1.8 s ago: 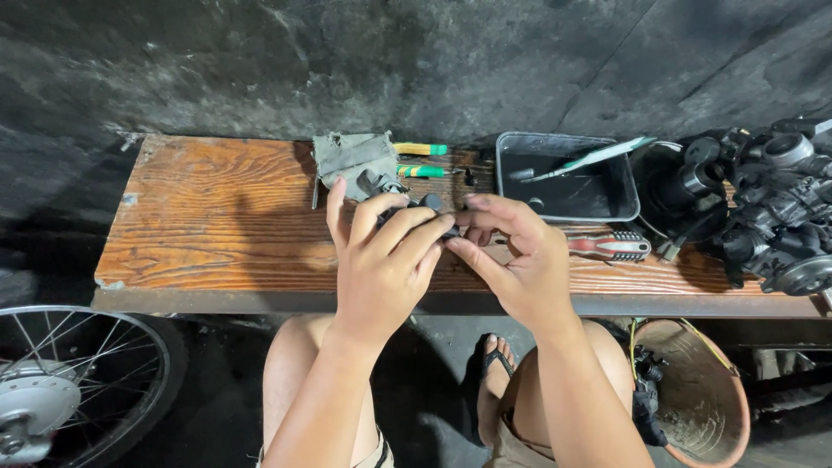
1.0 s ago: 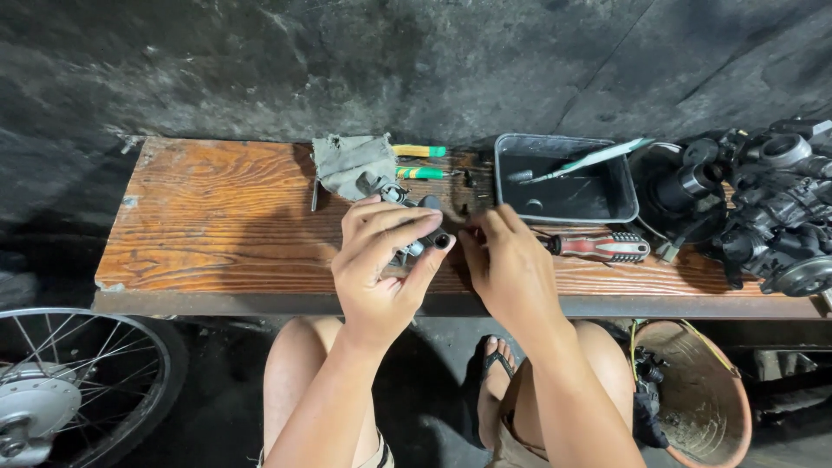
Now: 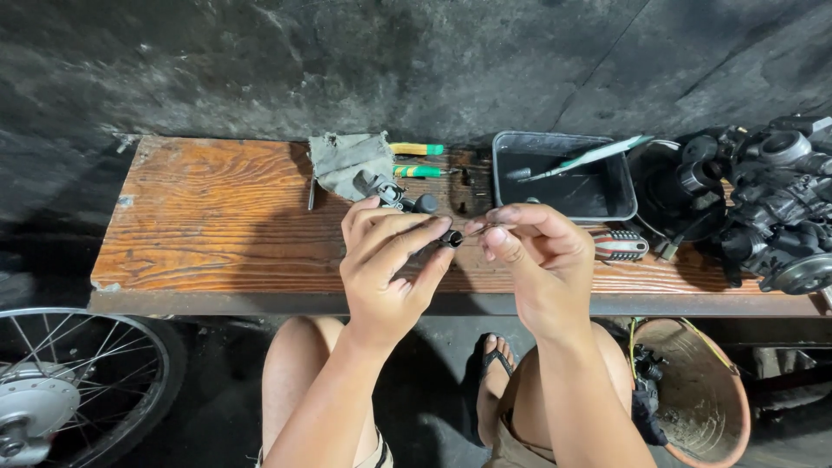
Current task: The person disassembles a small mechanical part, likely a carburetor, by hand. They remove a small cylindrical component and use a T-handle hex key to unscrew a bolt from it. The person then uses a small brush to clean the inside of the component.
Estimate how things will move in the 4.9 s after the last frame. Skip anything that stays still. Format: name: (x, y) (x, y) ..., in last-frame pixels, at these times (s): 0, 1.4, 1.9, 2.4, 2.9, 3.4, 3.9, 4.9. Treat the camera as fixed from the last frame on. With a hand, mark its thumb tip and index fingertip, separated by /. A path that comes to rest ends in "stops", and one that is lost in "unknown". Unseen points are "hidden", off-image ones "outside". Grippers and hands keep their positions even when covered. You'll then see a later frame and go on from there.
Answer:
small black cylindrical carburetor slide: (451, 239) (443, 239) (458, 233) (469, 230) (475, 244) (475, 246) (519, 211) (492, 236)
left hand: (454, 240)/(449, 224) (446, 232)/(442, 228) (460, 235)/(450, 224) (459, 234)/(453, 226) (464, 238)/(459, 242) (460, 240)/(462, 239) (397, 213)/(393, 188) (462, 259)/(463, 238)
right hand: (490, 231)/(498, 217) (455, 247)/(459, 240) (456, 244)/(473, 213) (471, 243)/(499, 210) (472, 254)/(502, 235) (474, 255)/(507, 241) (526, 208)/(541, 201) (492, 240)/(502, 244)

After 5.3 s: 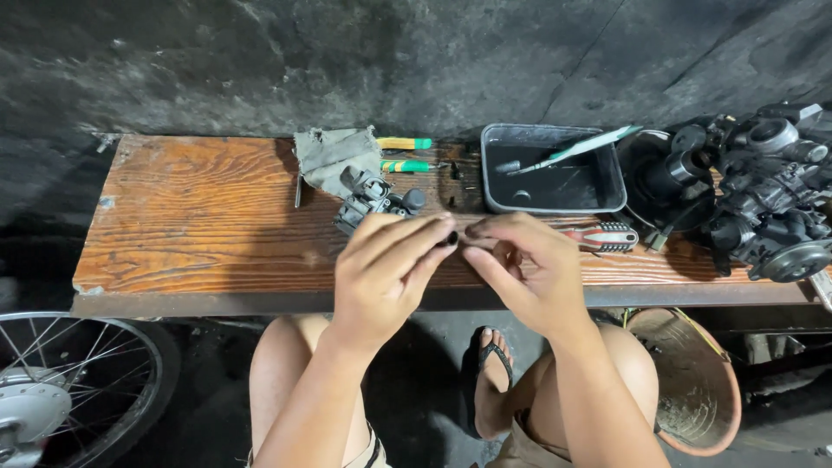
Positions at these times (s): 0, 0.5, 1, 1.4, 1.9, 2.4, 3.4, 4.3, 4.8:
left hand: (451, 243)/(457, 225) (441, 247)/(437, 227) (450, 245)/(449, 228) (463, 249)/(465, 232) (460, 249)/(464, 234) (453, 243)/(455, 225) (461, 246)/(464, 232) (458, 246)/(459, 234) (455, 244)/(454, 235)
right hand: (461, 246)/(467, 233) (445, 264)/(446, 254) (459, 244)/(463, 238) (482, 243)/(479, 235) (487, 240)/(487, 236) (482, 248)/(490, 236) (474, 252)/(477, 242) (476, 255)/(486, 247) (469, 256)/(464, 260)

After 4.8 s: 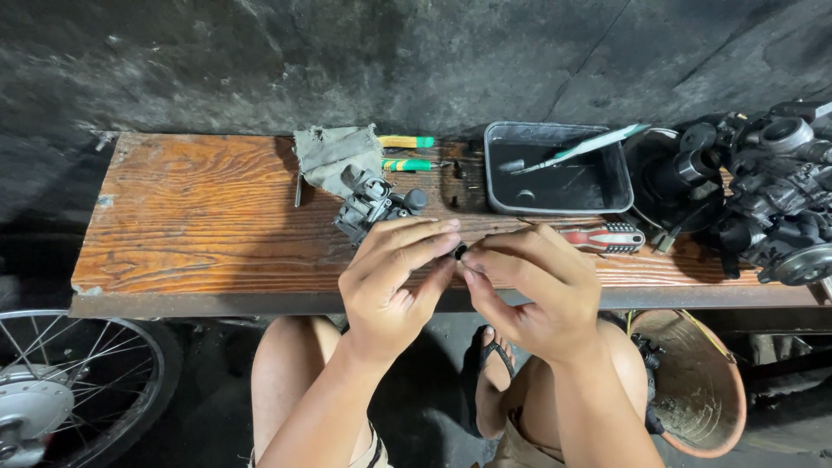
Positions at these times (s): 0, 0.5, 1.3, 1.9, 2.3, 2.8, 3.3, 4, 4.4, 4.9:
small black cylindrical carburetor slide: (460, 251) (370, 222) (337, 212) (335, 213) (339, 213) (354, 206) (373, 216) (481, 238) (491, 243) (488, 245)
long metal T-handle tool: (298, 189) (298, 189) (298, 189) (298, 189) (298, 189) (298, 189) (346, 115) (690, 235) (683, 275) (671, 318)
grey rag: (338, 155) (338, 155) (338, 155) (338, 155) (338, 155) (335, 154) (324, 137) (378, 122) stops
left hand: (459, 246)/(457, 237) (386, 222)/(367, 209) (348, 216)/(333, 197) (350, 215)/(334, 198) (349, 217)/(336, 197) (364, 208)/(352, 192) (380, 215)/(372, 200) (475, 235)/(467, 235) (481, 236)/(477, 239) (480, 242)/(475, 240)
right hand: (472, 258)/(467, 262) (476, 212)/(470, 209) (419, 171)/(405, 156) (400, 171)/(410, 170) (397, 169)/(426, 170) (406, 178)/(421, 177) (395, 134)/(387, 124) (609, 239)/(616, 231) (617, 267)/(624, 263) (584, 284)/(589, 286)

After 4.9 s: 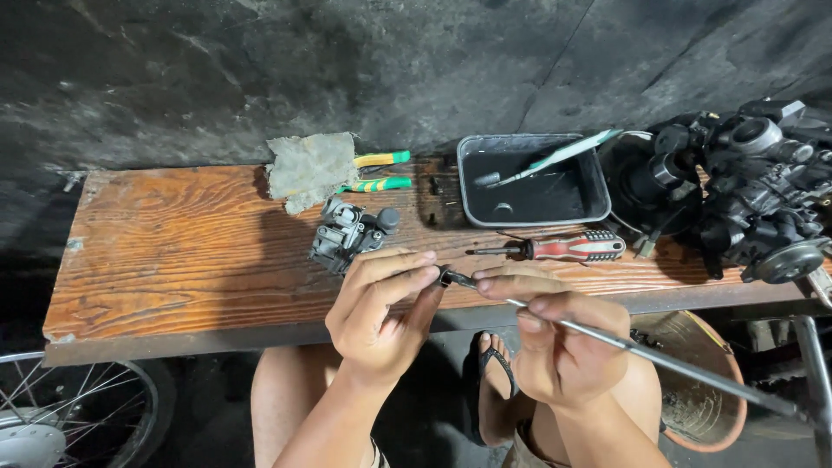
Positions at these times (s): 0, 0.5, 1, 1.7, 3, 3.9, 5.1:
small black cylindrical carburetor slide: (445, 277) (436, 276) (423, 275) (420, 278) (431, 267) (433, 268) (434, 275)
long metal T-handle tool: (630, 347) (597, 372) (630, 340) (595, 249) (600, 263) (626, 281) (607, 349)
left hand: (438, 274)/(429, 274) (430, 277)/(422, 270) (428, 273)/(414, 267) (428, 275)/(408, 272) (432, 277)/(429, 250) (432, 276)/(431, 251) (433, 276)/(430, 259)
right hand: (539, 317)/(547, 317) (501, 318)/(502, 328) (569, 315)/(583, 311) (556, 258)/(561, 253) (566, 269)/(566, 253) (583, 275)/(582, 268) (535, 324)/(526, 314)

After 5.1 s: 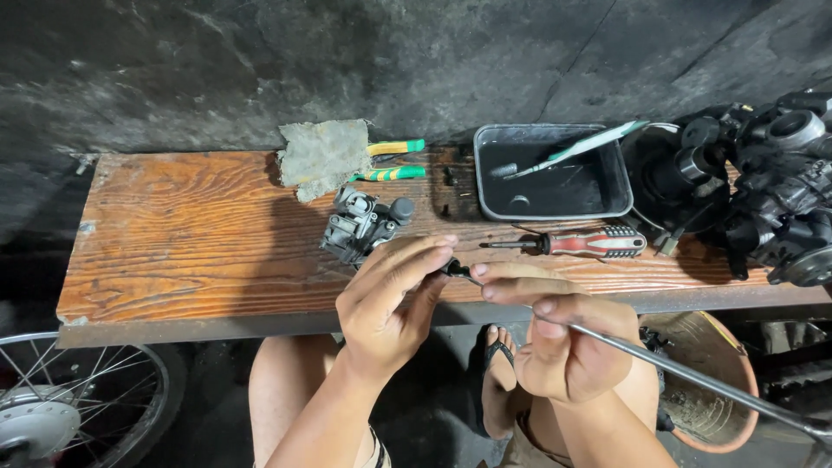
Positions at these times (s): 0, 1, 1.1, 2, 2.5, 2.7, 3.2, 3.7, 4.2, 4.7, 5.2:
small black cylindrical carburetor slide: (450, 268) (449, 265) (452, 262) (443, 272) (439, 280) (434, 282) (444, 285) (446, 283) (446, 282) (432, 267) (421, 284)
long metal T-handle tool: (637, 352) (636, 335) (644, 358) (649, 279) (643, 294) (644, 290) (639, 309) (636, 355) (631, 364) (634, 362) (634, 310)
left hand: (448, 269)/(446, 252) (442, 266)/(445, 253) (454, 267)/(453, 248) (444, 270)/(432, 268) (442, 278)/(429, 270) (448, 283)/(422, 273) (444, 284)/(428, 278) (440, 281)/(431, 275) (440, 281)/(441, 268) (438, 266)/(422, 253) (424, 287)/(402, 284)
right hand: (557, 323)/(546, 311) (537, 306)/(534, 291) (549, 313)/(536, 307) (602, 273)/(611, 265) (589, 292)/(595, 278) (590, 281)/(592, 273) (581, 308)/(580, 294) (537, 324)/(533, 321) (526, 320)/(522, 307) (554, 323)/(551, 301) (597, 302)/(599, 291)

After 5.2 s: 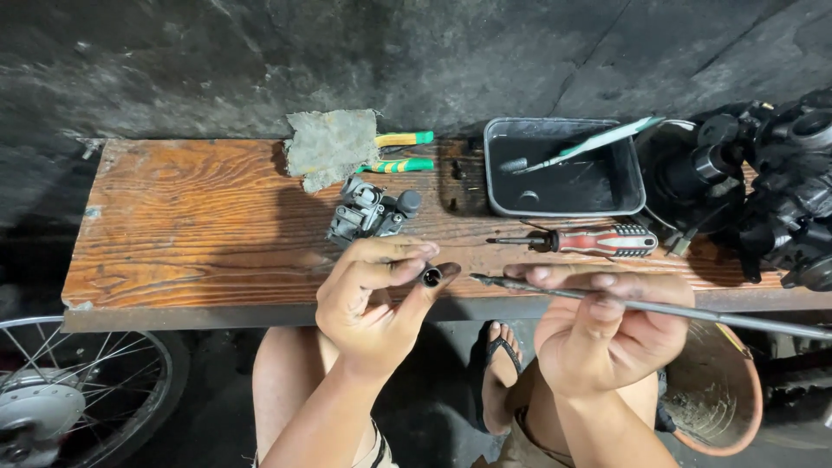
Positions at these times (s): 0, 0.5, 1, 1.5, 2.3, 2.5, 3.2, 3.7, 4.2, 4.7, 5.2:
small black cylindrical carburetor slide: (430, 276) (442, 286) (444, 285) (443, 284) (448, 270) (442, 264) (452, 271) (453, 275) (462, 260) (456, 267) (462, 272)
long metal T-handle tool: (650, 307) (637, 348) (626, 378) (625, 383) (618, 383) (639, 350) (630, 360) (635, 361) (645, 307) (656, 287) (645, 325)
left hand: (434, 278)/(411, 274) (435, 281)/(426, 283) (431, 281)/(426, 283) (433, 276)/(424, 288) (446, 267)/(435, 260) (443, 265)/(431, 253) (443, 270)/(438, 258) (445, 272)/(445, 262) (465, 264)/(458, 245) (468, 277)/(450, 249) (460, 277)/(456, 251)
right hand: (612, 298)/(613, 287) (563, 326)/(552, 314) (539, 333)/(528, 326) (514, 323)/(503, 319) (534, 356)/(553, 326) (589, 324)/(591, 300) (551, 319)/(548, 314) (531, 300)/(519, 311) (544, 282)/(549, 269) (626, 277)/(620, 262) (598, 307)/(614, 291)

